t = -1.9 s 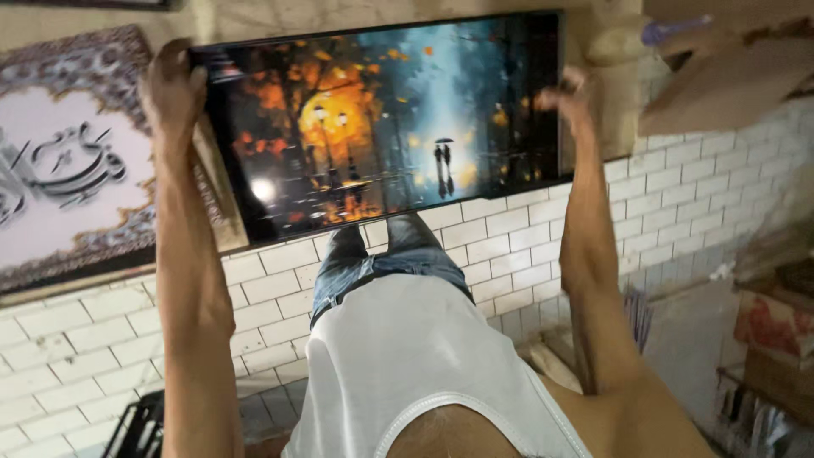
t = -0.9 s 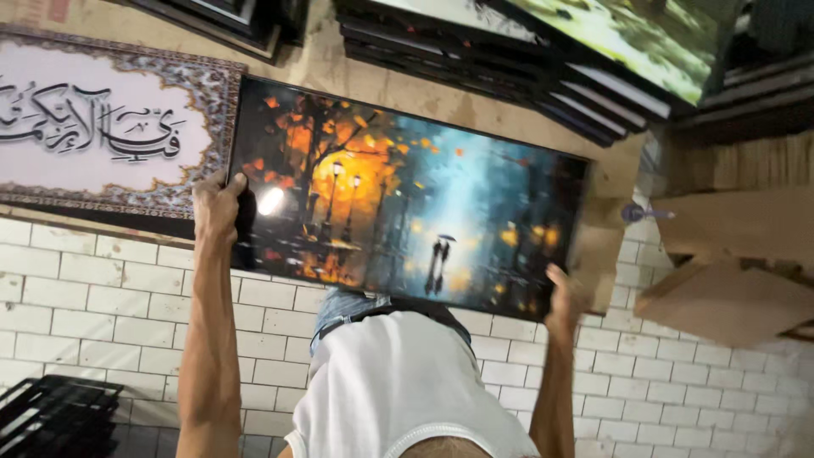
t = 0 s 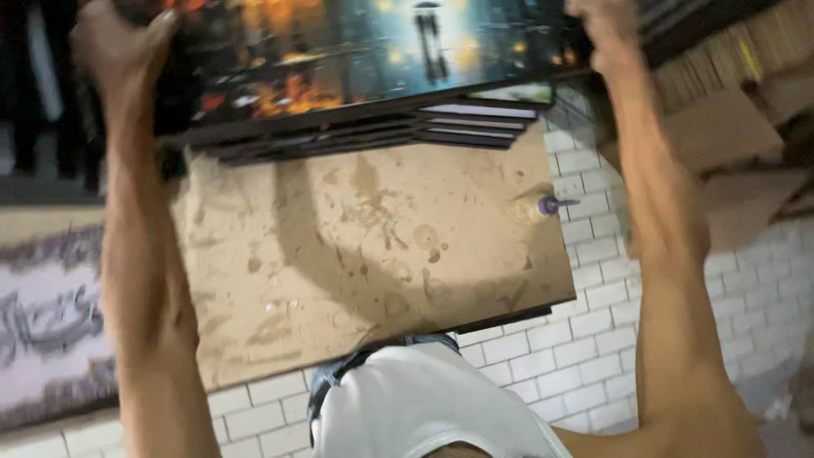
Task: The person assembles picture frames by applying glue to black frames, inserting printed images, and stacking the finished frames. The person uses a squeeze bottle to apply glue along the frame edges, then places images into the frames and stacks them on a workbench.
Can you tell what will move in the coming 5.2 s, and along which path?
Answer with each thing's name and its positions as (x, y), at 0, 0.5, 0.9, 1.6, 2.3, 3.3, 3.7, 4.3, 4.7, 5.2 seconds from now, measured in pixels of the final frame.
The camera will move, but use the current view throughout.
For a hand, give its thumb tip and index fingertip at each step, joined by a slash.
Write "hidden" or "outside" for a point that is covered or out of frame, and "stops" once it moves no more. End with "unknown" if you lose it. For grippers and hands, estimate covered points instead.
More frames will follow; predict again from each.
framed painting of a couple on a rainy street: (369, 32) (344, 67) (365, 84) (340, 28) hidden hidden hidden hidden hidden hidden
black rectangular picture frame: hidden hidden hidden hidden hidden (499, 348) (488, 390) (331, 304) (350, 262) (364, 267)
yellow glue squeeze bottle with purple nozzle: (534, 206) (534, 206) (534, 206) (534, 206) hidden hidden hidden hidden (538, 209) (553, 163)
right hand: (565, 6)/(578, 9) (575, 103)/(588, 91) (563, 81)/(578, 62) (363, 286)/(355, 263) (459, 379)/(460, 374) (480, 357)/(484, 359) (462, 394)/(466, 395) (476, 378)/(471, 353) (556, 189)/(519, 174) (586, 171)/(593, 139)

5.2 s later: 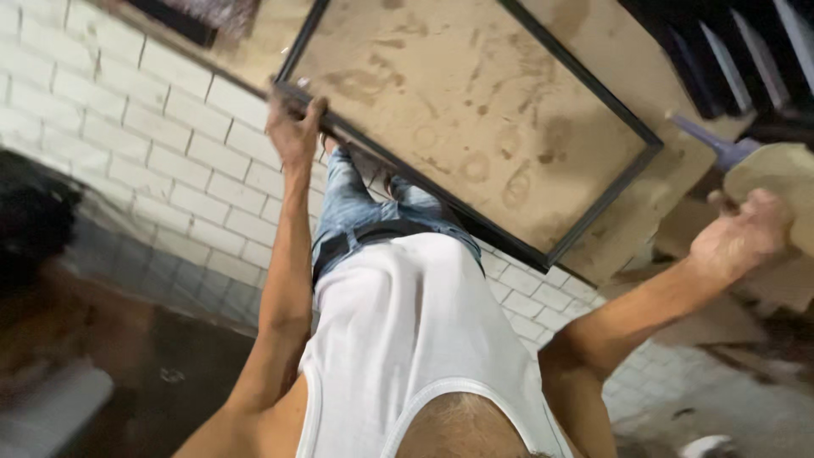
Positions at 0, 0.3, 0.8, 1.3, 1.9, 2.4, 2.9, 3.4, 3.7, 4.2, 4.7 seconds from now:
black rectangular picture frame: (464, 114) (462, 88) (458, 89) (457, 92) (459, 96) (459, 93) (455, 105) (456, 106) (454, 101) (443, 125) (429, 144)
yellow glue squeeze bottle with purple nozzle: (769, 178) (539, 77) (385, 63) (363, 84) (426, 9) outside (552, 84) (684, 203) (637, 193) (555, 291) (556, 285)
left hand: (322, 98)/(269, 72) (336, 101)/(286, 73) (346, 109)/(296, 79) (352, 119)/(301, 89) (349, 128)/(303, 100) (346, 132)/(301, 103) (317, 123)/(278, 96) (282, 101)/(241, 82) (276, 100)/(236, 84) (268, 103)/(224, 83) (274, 105)/(232, 90)
right hand: (761, 211)/(793, 189) (527, 109)/(557, 58) (385, 81)/(398, 53) (370, 114)/(385, 66) (431, 35)/(438, 28) outside (528, 91)/(568, 69) (652, 192)/(678, 193) (618, 182)/(650, 180) (534, 285)/(557, 276) (536, 286)/(557, 271)

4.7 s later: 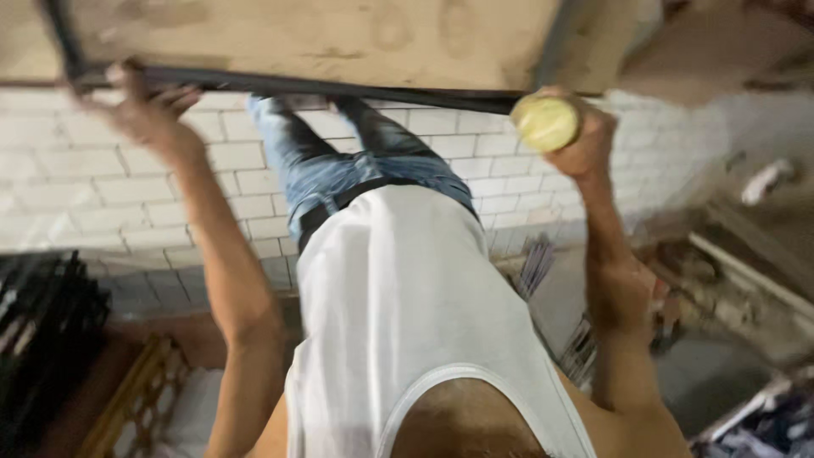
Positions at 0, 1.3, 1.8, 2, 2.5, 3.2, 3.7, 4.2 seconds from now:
black rectangular picture frame: (312, 19) outside outside stops
yellow glue squeeze bottle with purple nozzle: (544, 121) (543, 69) outside outside outside stops
left hand: (112, 76)/(56, 84) (150, 73)/(72, 69) (113, 65)/(65, 57) (19, 54)/outside outside (77, 76)/(72, 70) outside outside
right hand: (525, 129)/(543, 98) (525, 80)/(535, 57) outside outside outside outside outside (534, 10)/outside

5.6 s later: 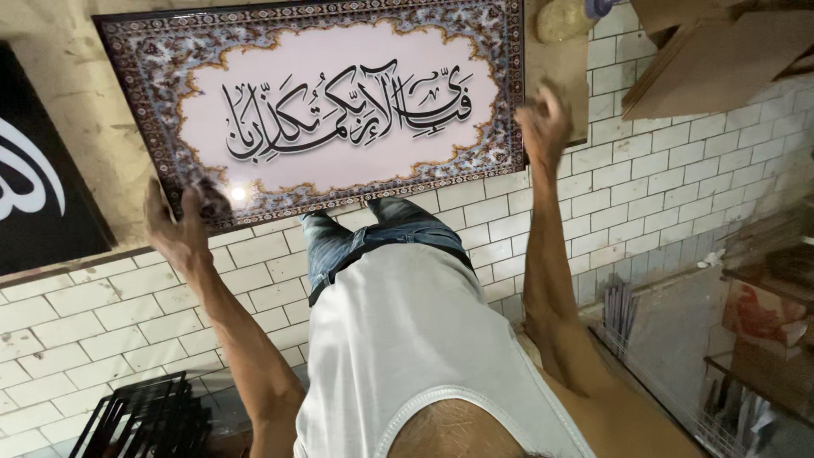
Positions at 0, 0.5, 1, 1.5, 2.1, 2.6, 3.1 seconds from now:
pink calligraphy print with ornate border: (341, 112) (357, 103) (357, 99) (343, 106) (342, 102) (343, 97) (362, 89)
left hand: (185, 195)/(152, 185) (197, 220)/(181, 202) (201, 215)/(190, 199) (140, 127)/(107, 107) (184, 62)/outside (371, 191)/(356, 121) (217, 159)/(182, 149)
right hand: (524, 114)/(538, 90) (536, 160)/(536, 138) (543, 155)/(541, 141) (517, 91)/(538, 57) (439, 39)/outside (349, 67)/outside (506, 118)/(531, 121)

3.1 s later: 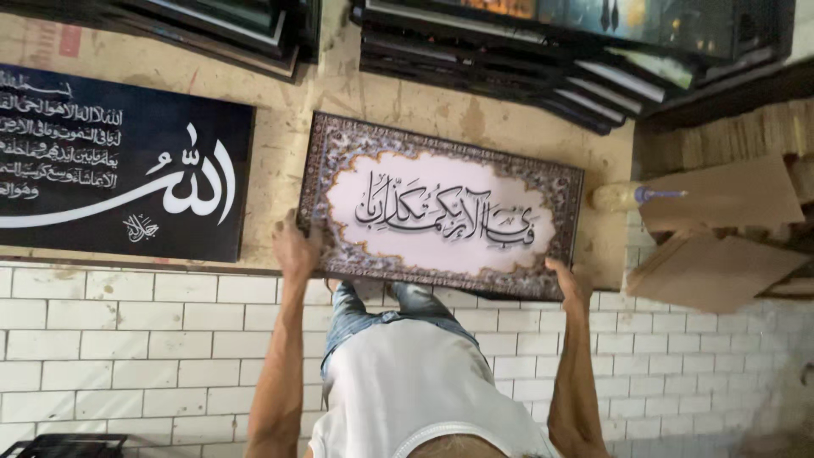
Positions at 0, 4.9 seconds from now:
pink calligraphy print with ornate border: (445, 207) (610, 35)
right hand: (547, 259)/(564, 267) (680, 108)/(683, 103)

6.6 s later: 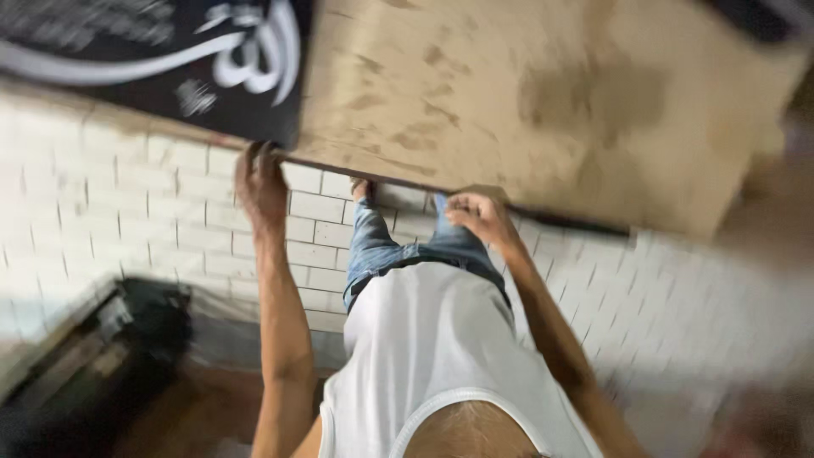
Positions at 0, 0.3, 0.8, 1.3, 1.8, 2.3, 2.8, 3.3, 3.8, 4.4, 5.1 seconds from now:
yellow glue squeeze bottle with purple nozzle: (748, 145) (748, 145) (748, 145) (748, 145) (748, 145) (748, 145) (792, 87) (613, 5) (468, 64) (453, 95) (429, 119)
black rectangular picture frame: hidden hidden hidden (566, 259) (544, 265) (485, 118) (501, 108) (498, 119) (521, 123) (486, 102) (487, 105)
left hand: (272, 158)/(264, 144) (258, 152)/(259, 150) (427, 290)/(430, 279) (488, 296)/(495, 277) (384, 232)/(388, 221) (344, 155)/(331, 143) (364, 150)/(337, 152) (371, 121)/(334, 113) (387, 127)/(334, 113) (399, 149)/(361, 132) (399, 156)/(364, 140)
right hand: (451, 215)/(447, 207) (499, 265)/(502, 263) (568, 227)/(568, 227) (553, 263)/(552, 261) (422, 296)/(441, 262) (725, 196)/(710, 175) (804, 119)/(797, 101) (600, 12)/outside (467, 74)/(465, 50) (447, 112)/(454, 82) (421, 137)/(423, 100)

